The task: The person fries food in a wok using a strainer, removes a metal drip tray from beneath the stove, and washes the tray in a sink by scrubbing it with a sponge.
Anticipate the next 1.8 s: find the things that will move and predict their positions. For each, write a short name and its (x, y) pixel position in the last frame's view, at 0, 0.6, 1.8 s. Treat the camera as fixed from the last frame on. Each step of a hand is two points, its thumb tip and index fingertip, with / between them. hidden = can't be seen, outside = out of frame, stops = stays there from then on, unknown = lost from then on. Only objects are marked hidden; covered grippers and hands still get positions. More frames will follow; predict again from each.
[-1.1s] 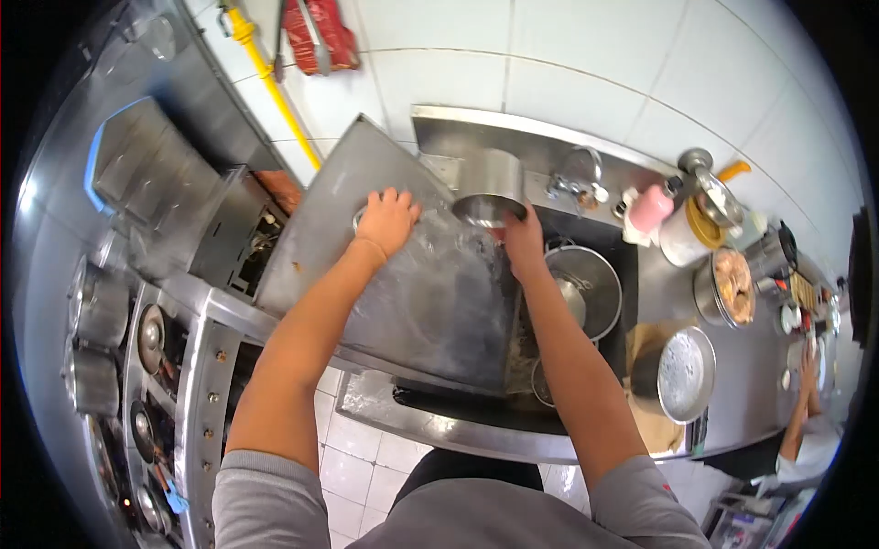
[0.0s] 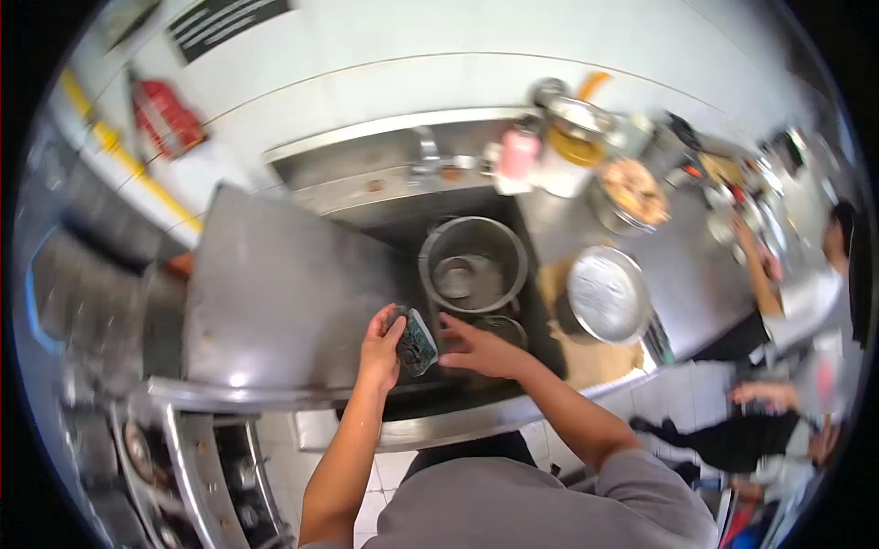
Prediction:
small steel pot: (455, 279) (455, 279) (434, 265)
scrubbing sponge: (413, 340) (593, 288) hidden
large metal drip tray: (288, 302) (288, 302) (292, 322)
left hand: (409, 318)/(403, 304) (421, 300)/(420, 289) (329, 395)/(325, 379)
right hand: (441, 359)/(440, 315) (578, 305)/(582, 274) (449, 283)/(463, 275)

